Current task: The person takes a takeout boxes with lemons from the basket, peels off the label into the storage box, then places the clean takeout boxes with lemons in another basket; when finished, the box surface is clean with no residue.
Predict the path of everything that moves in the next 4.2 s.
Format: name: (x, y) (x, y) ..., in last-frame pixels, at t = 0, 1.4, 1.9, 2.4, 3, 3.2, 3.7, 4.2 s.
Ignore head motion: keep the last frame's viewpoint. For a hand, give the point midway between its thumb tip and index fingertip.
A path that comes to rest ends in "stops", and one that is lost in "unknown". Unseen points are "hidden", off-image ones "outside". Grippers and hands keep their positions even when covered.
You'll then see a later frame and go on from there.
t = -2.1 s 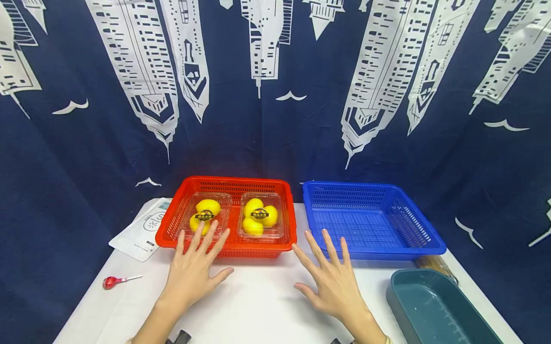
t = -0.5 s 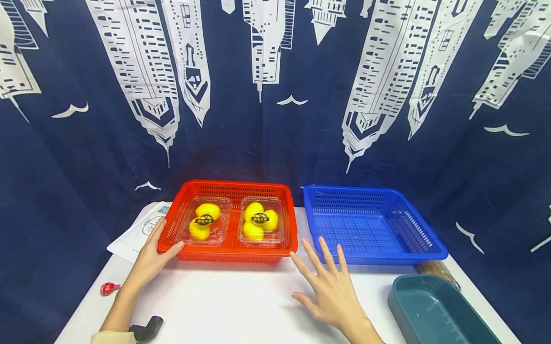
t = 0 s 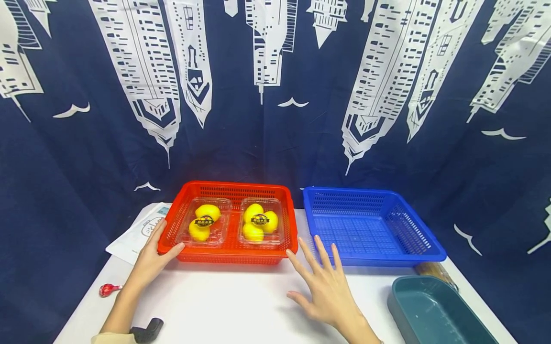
right hand: (293, 273) (266, 199) (264, 202) (263, 208) (267, 207) (267, 208) (266, 212) (263, 222)

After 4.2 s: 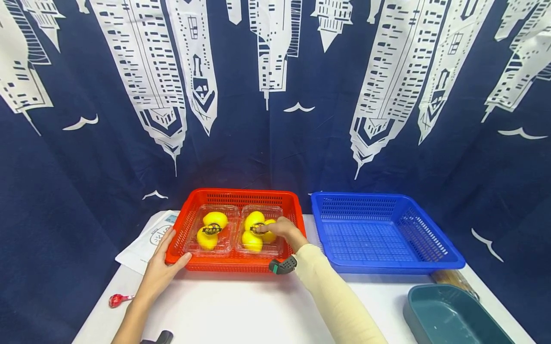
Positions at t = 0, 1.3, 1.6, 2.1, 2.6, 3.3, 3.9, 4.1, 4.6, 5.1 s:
clear plastic box with three lemons: (260, 230) (262, 229) (261, 226) (263, 219) (267, 223) (281, 245) (293, 279) (301, 290) (322, 314) (315, 324)
black and yellow sticker label: (257, 228) (257, 228) (257, 224) (259, 216) (263, 219) (280, 241) (291, 277) (300, 290) (321, 314) (313, 324)
right hand: (271, 229) (275, 224) (276, 220) (280, 219) (284, 222) (302, 234) (315, 267) (323, 277) (343, 301) (337, 315)

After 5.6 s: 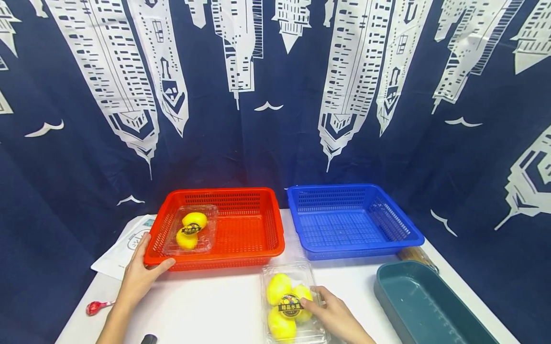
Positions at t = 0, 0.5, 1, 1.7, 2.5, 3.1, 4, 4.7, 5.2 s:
left hand: (165, 245) (166, 245) (164, 244) (208, 243) (263, 276) (270, 285) stops
right hand: (312, 295) (312, 295) (312, 298) (312, 297) (313, 298) (313, 298) (314, 296) (314, 294) (317, 278)

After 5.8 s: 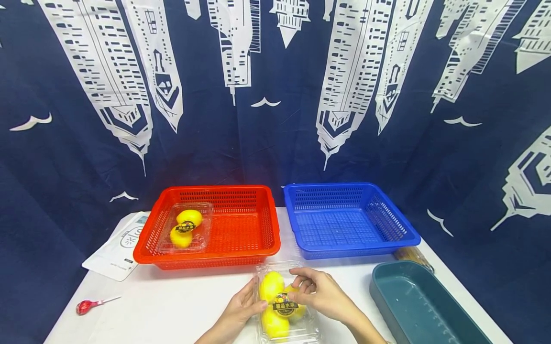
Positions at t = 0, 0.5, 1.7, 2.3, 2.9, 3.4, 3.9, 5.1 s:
right hand: (295, 283) (292, 292) (292, 298) (293, 297) stops

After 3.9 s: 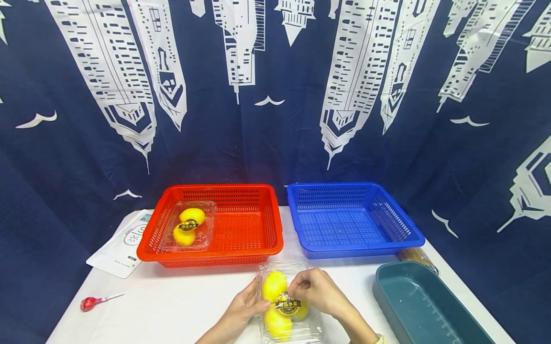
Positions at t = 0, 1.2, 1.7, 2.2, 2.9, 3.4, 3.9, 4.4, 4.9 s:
black and yellow sticker label: (288, 304) (288, 304) (289, 304) (289, 301) (291, 301) (314, 294) (366, 284) (394, 284) (403, 292)
right hand: (299, 295) (299, 294) (299, 294) (300, 292) (300, 293) (323, 289) (372, 278) (402, 277) (410, 285)

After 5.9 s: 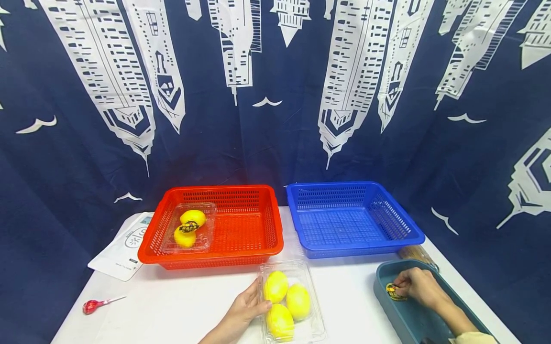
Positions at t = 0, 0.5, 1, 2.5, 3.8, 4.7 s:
right hand: (402, 291) (401, 294) (401, 288) (369, 276) (315, 288) (309, 297)

